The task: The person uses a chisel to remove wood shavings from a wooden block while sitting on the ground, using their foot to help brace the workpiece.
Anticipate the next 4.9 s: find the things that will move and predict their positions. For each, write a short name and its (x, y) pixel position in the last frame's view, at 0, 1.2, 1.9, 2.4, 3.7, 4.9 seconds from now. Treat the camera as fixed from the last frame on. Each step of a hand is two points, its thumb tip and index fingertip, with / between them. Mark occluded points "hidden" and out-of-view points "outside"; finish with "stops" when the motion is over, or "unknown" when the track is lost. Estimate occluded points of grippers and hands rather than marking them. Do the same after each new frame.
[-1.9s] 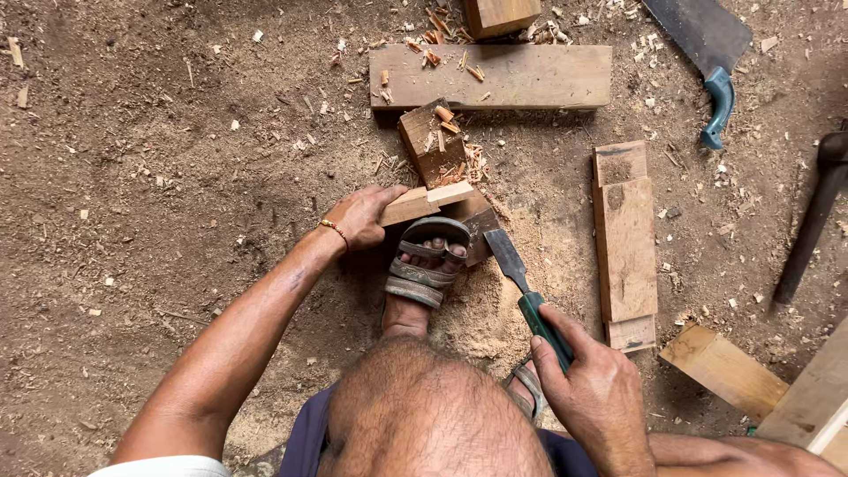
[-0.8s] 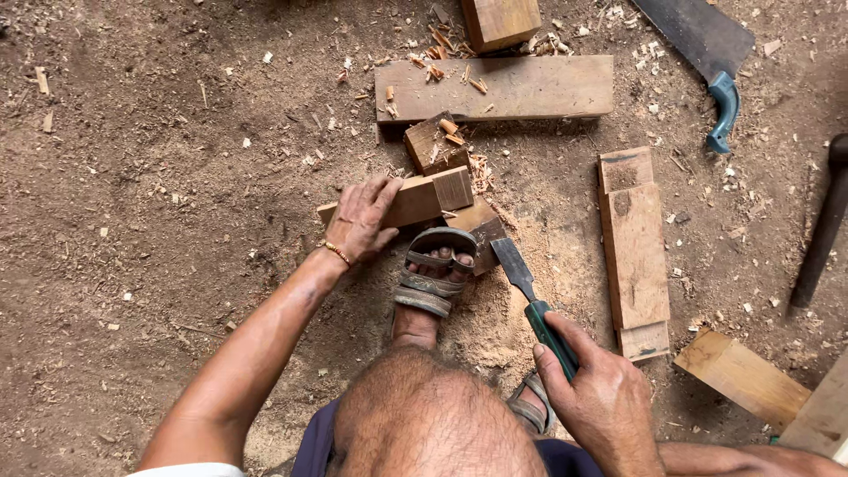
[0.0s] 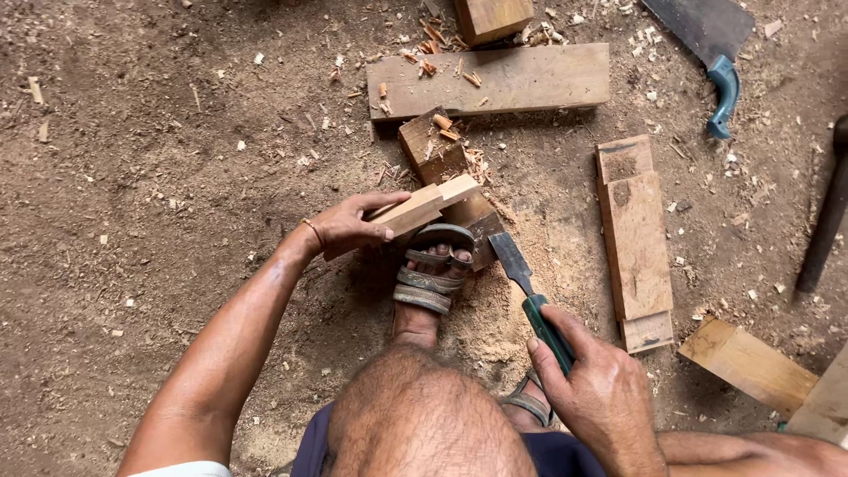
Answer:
green-handled chisel: (533, 301) (533, 301) (537, 295) (537, 295) (485, 277) (468, 257)
short pale wooden block with tenon: (401, 216) (395, 213) (414, 201) (420, 208) (376, 196) (376, 196)
left hand: (392, 240)/(406, 194) (387, 236)/(410, 195) (385, 231)/(410, 190) (397, 249)/(411, 198) (501, 309)/(500, 289) (486, 286)/(488, 267)
right hand: (529, 341)/(546, 306) (530, 341)/(548, 308) (531, 339)/(546, 298) (536, 336)/(551, 301) (499, 334)/(503, 288) (486, 321)/(484, 280)

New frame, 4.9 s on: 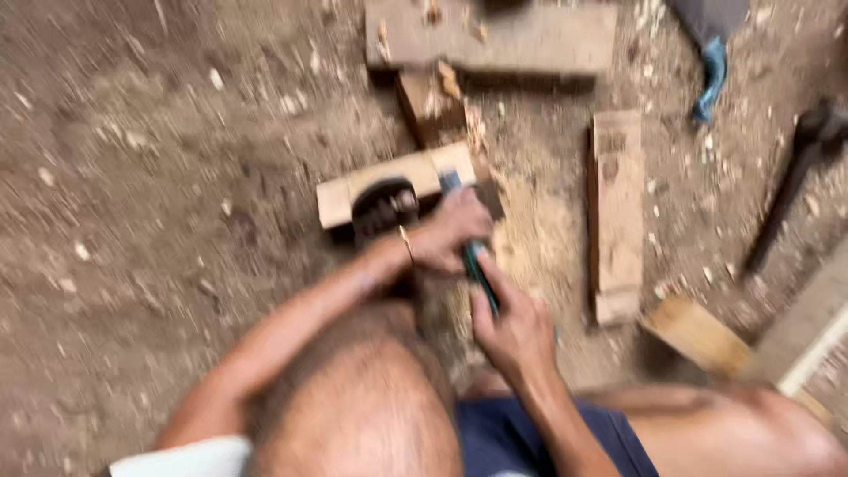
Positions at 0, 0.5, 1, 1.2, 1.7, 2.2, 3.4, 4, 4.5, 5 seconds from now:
green-handled chisel: (469, 245) (484, 260) (478, 253) (481, 247) (489, 272) (494, 259) (496, 272) (496, 267) (486, 247) (490, 233)
left hand: (482, 275)/(485, 255) (487, 262)/(495, 244) (497, 293)/(491, 282) (499, 298)/(500, 283) (501, 290)/(496, 279) (504, 279)/(505, 272) (513, 316)/(508, 306) (513, 307)/(509, 299) (500, 296)/(507, 282) (500, 265)/(507, 247)
right hand: (485, 312)/(486, 271) (490, 289)/(493, 251) (488, 314)/(499, 275) (488, 306)/(499, 267) (488, 315)/(500, 276) (492, 285)/(504, 247) (494, 319)/(509, 282) (491, 312)/(506, 275) (491, 306)/(501, 274) (499, 277)/(510, 246)

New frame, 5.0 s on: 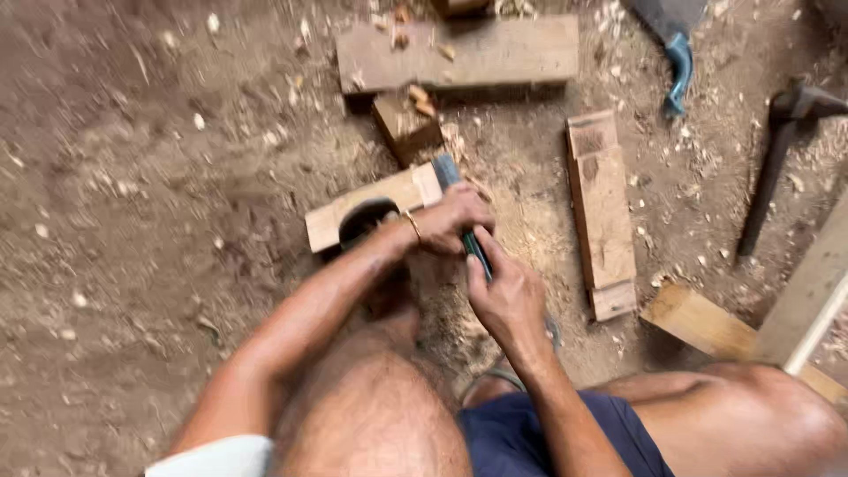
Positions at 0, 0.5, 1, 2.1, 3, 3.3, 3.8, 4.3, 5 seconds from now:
green-handled chisel: (465, 227) (470, 272) (498, 234) (516, 254) stops
short pale wooden block with tenon: (379, 200) (379, 200) (419, 202) outside outside hidden hidden hidden hidden
longer wooden plank with tenons at both ends: (602, 215) (602, 215) (602, 215) (602, 215) (602, 215) (602, 215) (623, 228) (685, 230) (483, 194)
left hand: (479, 256)/(484, 238) (493, 292)/(484, 286) (398, 190)/(417, 168) (593, 248)/(621, 202) (504, 242)/(504, 226) (524, 253)/(528, 240) (531, 245)/(531, 232) (501, 230)/(502, 220) (477, 268)/(519, 197)
right hand: (477, 268)/(485, 236) (475, 312)/(485, 273) (508, 290)/(522, 260) (645, 256)/(660, 226) (571, 440)/(598, 466) (634, 397)/(677, 410) (604, 288)/(664, 265) (682, 293)/(650, 265) (570, 263)/(578, 195)

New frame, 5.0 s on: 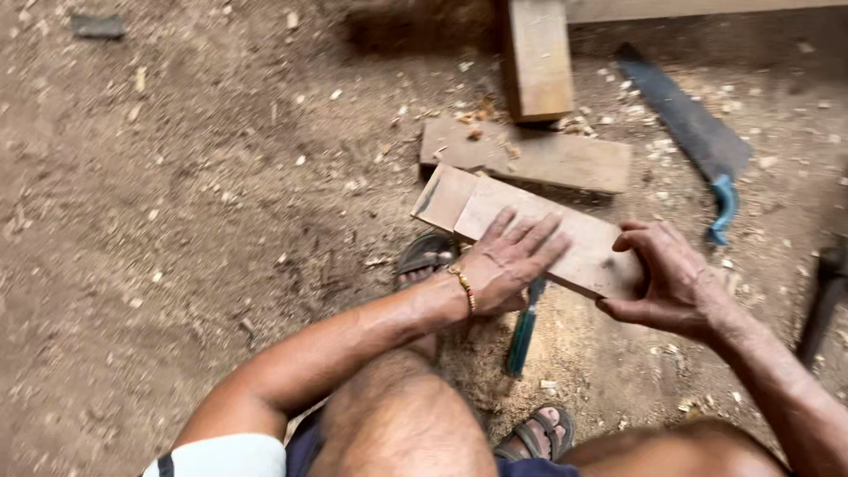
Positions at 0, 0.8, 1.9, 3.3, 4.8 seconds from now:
green-handled chisel: (529, 313) (524, 313) (519, 311) (528, 303) (557, 342)
longer wooden plank with tenons at both ends: (533, 236) (417, 259) (413, 263) (413, 247) (406, 277)
left hand: (520, 295)/(567, 235) (378, 290)/(421, 239) (371, 288)/(416, 249) (367, 273)/(411, 227) (513, 322)/(564, 304)
right hand: (607, 303)/(618, 245) (506, 344)/(516, 327) (512, 339)/(510, 320) (529, 315)/(530, 308) (580, 388)/(588, 346)

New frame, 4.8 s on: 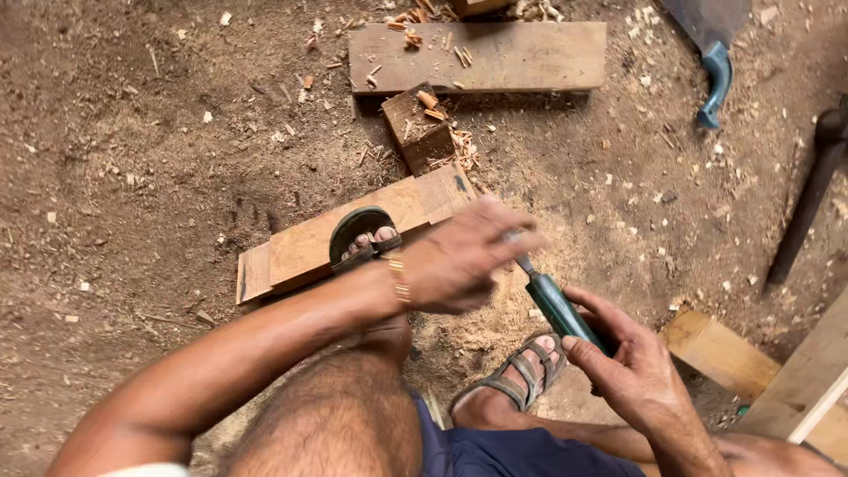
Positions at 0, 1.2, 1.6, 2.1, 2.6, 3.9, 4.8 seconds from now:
green-handled chisel: (538, 282) (558, 275) (557, 276) (540, 266) (553, 271) (532, 281) (517, 279)
left hand: (483, 271)/(539, 246) (567, 293)/(567, 276) (558, 295)/(570, 272) (548, 277)/(547, 277) (549, 282)/(564, 277) (549, 298)/(539, 285) (533, 296)/(525, 283)
right hand: (563, 339)/(573, 286) (583, 315)/(596, 277) (582, 312)/(591, 277) (555, 305)/(563, 269) (576, 314)/(582, 271) (546, 326)/(558, 288) (531, 319)/(537, 285)

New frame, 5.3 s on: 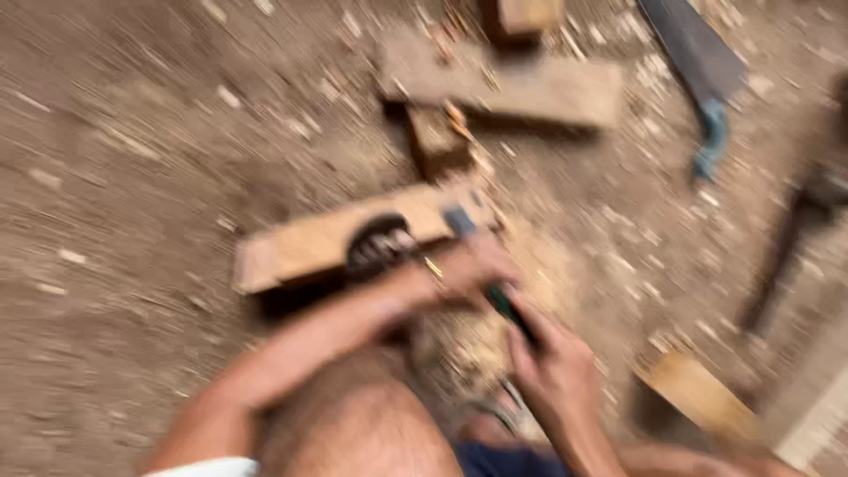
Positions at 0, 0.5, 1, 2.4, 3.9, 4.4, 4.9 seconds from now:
green-handled chisel: (494, 285) (518, 288) (506, 283) (480, 253) (502, 296) (478, 267) (469, 273)
left hand: (494, 299)/(507, 290) (535, 306)/(532, 294) (520, 306)/(522, 291) (476, 278)/(495, 262) (511, 315)/(516, 307) (489, 285)/(485, 271) (479, 296)/(476, 280)
right hand: (497, 305)/(503, 274) (535, 329)/(545, 296) (522, 326)/(530, 294) (496, 321)/(501, 287) (488, 332)/(492, 298) (486, 318)/(491, 291) (479, 321)/(482, 292)

